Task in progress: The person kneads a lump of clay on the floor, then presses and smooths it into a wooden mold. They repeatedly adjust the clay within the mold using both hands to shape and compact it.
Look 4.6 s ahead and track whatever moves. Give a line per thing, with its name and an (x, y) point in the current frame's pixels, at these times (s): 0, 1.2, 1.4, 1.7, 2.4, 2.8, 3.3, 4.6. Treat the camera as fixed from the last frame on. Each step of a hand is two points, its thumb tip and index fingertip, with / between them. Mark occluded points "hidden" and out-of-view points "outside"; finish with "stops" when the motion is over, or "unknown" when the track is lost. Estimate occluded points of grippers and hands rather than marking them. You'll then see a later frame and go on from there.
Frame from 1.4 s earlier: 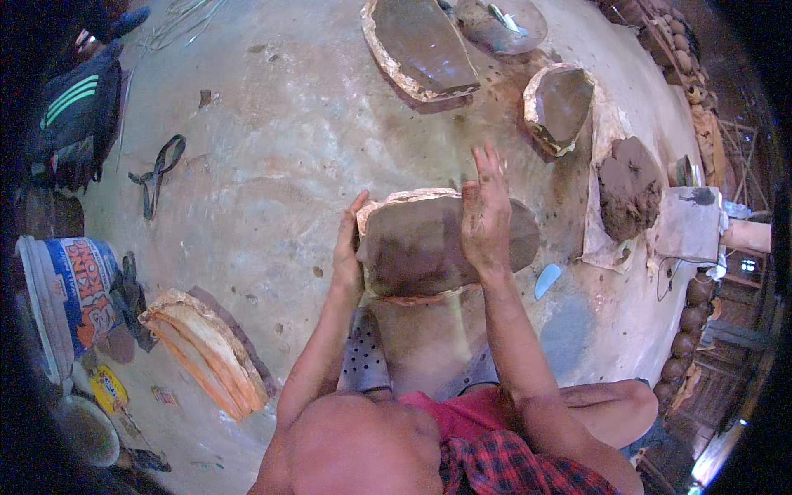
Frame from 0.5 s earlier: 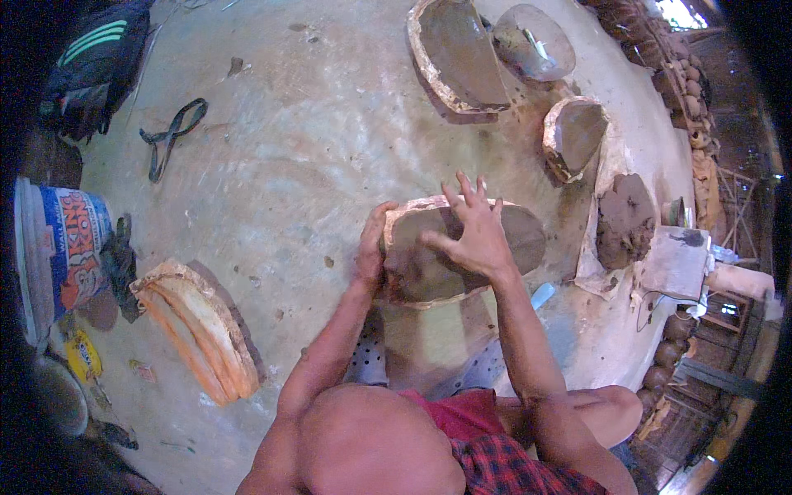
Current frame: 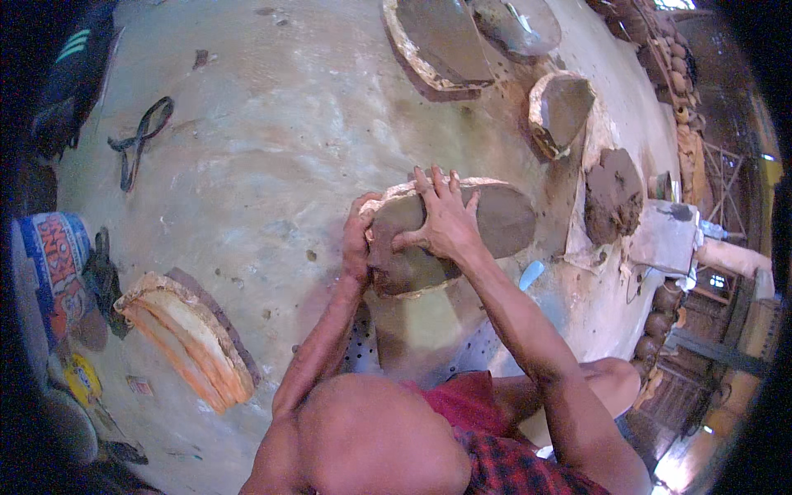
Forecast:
clay-filled oblong mold: (450, 235) (448, 234) (445, 237) (447, 232) (441, 237) (439, 233) (440, 231) (431, 224)
left hand: (367, 210)/(378, 197) (371, 223)/(377, 205) (369, 226)/(376, 209) (367, 223)/(377, 208) (362, 221)/(372, 209) (363, 212)/(370, 203) (363, 209)/(371, 200) (351, 194)/(365, 186)
right hand: (393, 247)/(421, 170) (423, 238)/(445, 170) (434, 237)/(453, 171) (435, 228)/(455, 173) (459, 223)/(479, 173) (463, 218)/(483, 175) (475, 216)/(492, 175) (486, 210)/(490, 191)

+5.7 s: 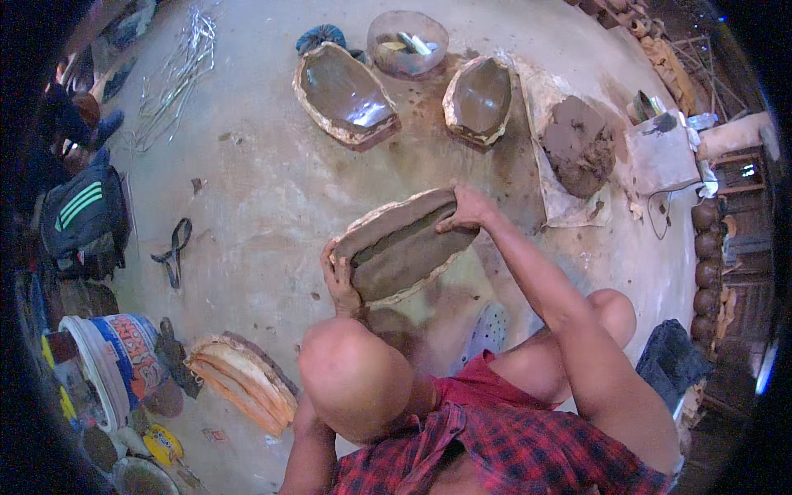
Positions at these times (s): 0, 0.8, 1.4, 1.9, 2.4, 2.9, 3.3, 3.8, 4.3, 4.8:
left hand: (338, 262)/(339, 250) (351, 260)/(337, 243) (348, 259)/(336, 243) (351, 259)/(339, 244) (353, 269)/(339, 250) (350, 265)/(337, 247) (345, 262)/(330, 246) (345, 261)/(329, 243) (344, 261)/(330, 243) (337, 262)/(340, 246)
right hand: (442, 225)/(455, 195) (425, 239)/(446, 176) (412, 249)/(424, 180) (404, 253)/(413, 190) (402, 265)/(409, 198) (390, 269)/(401, 198) (384, 273)/(398, 205) (370, 276)/(391, 206) (368, 279)/(383, 209) (450, 224)/(470, 164)

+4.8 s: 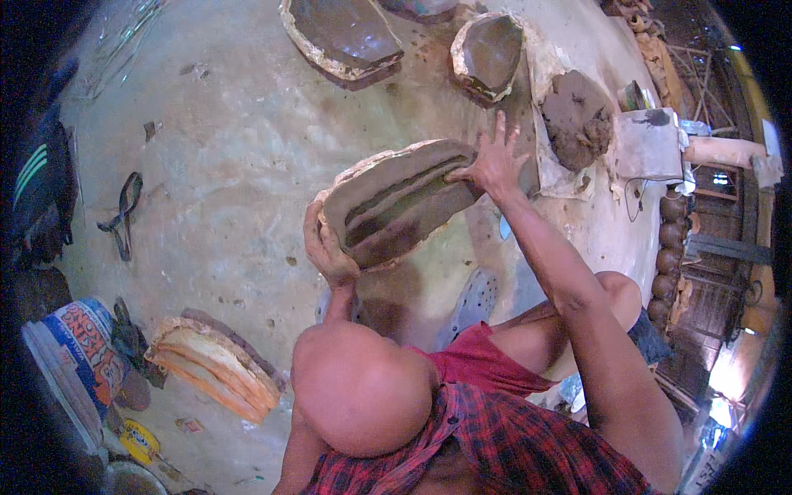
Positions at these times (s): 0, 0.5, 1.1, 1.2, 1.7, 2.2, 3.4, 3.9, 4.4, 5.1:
left hand: (321, 222)/(322, 201) (316, 218)/(320, 198) (314, 217)/(320, 195) (313, 215)/(320, 194) (311, 207)/(322, 188) (313, 202)/(321, 183) (321, 202)/(322, 185) (322, 202)/(323, 186) (320, 196)/(323, 181) (316, 193)/(320, 178)
right hand: (448, 182)/(477, 119) (441, 169)/(453, 110) (349, 177)/(360, 132) (343, 176)/(356, 135) (337, 166)/(339, 137) (343, 124)/(349, 110) (367, 141)/(376, 103) (398, 130)/(411, 94) (422, 132)/(436, 95) (396, 145)/(410, 104)

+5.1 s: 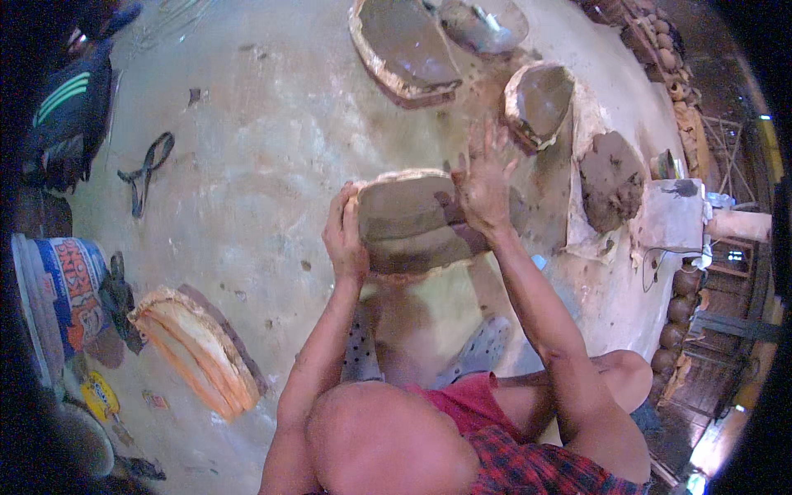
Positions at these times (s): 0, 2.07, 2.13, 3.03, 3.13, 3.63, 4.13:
left hand: (349, 201)/(355, 189) (340, 209)/(346, 191) (340, 209)/(346, 191) (345, 211)/(349, 191) (340, 210)/(343, 191) (335, 211)/(343, 190) (335, 214)/(340, 193)
right hand: (438, 172)/(460, 133) (406, 210)/(427, 153) (411, 210)/(431, 153) (419, 212)/(448, 164) (397, 222)/(423, 169) (419, 238)/(436, 172) (491, 184)/(521, 139)

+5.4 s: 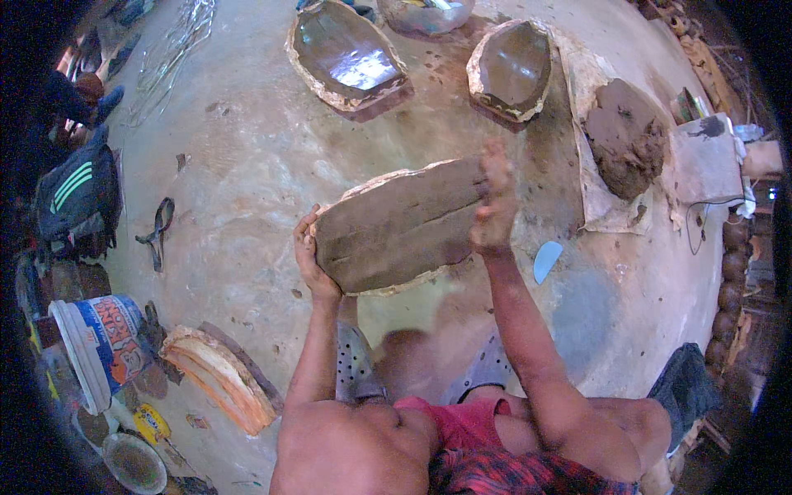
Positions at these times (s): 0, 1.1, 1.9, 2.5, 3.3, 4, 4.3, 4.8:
left hand: (307, 236)/(313, 214) (327, 221)/(334, 204) (323, 225)/(327, 206) (315, 226)/(320, 207) (314, 226)/(321, 206) (323, 228)/(325, 209) stops
right hand: (462, 201)/(474, 154) (341, 235)/(357, 186) (363, 251)/(384, 188) (451, 171)/(487, 128) (383, 190)/(388, 151) (283, 255)/(291, 175) (317, 204)/(324, 141) (284, 255)/(293, 169)

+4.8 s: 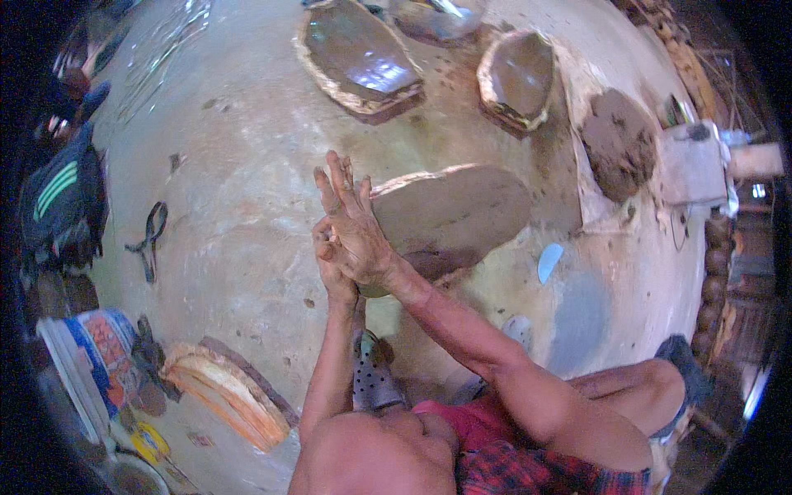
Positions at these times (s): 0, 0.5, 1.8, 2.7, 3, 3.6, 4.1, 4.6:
clay-filled oblong mold: (433, 225) (433, 227) (434, 226) (433, 224) (423, 230) (421, 228) (413, 224) (408, 227)
left hand: (339, 234)/(338, 214) (327, 237)/(328, 217) (324, 235)/(329, 217) (335, 232)/(341, 213) (351, 243)/(348, 227) (367, 273)/(359, 250) (366, 277)/(360, 252) (366, 271)/(358, 247)
right hand: (311, 266)/(314, 173) (369, 277)/(356, 209) (321, 278)/(319, 192) (307, 244)/(306, 159) (420, 156)/(429, 130) (379, 186)/(396, 182) (357, 209)/(388, 210) (347, 204)/(374, 209)

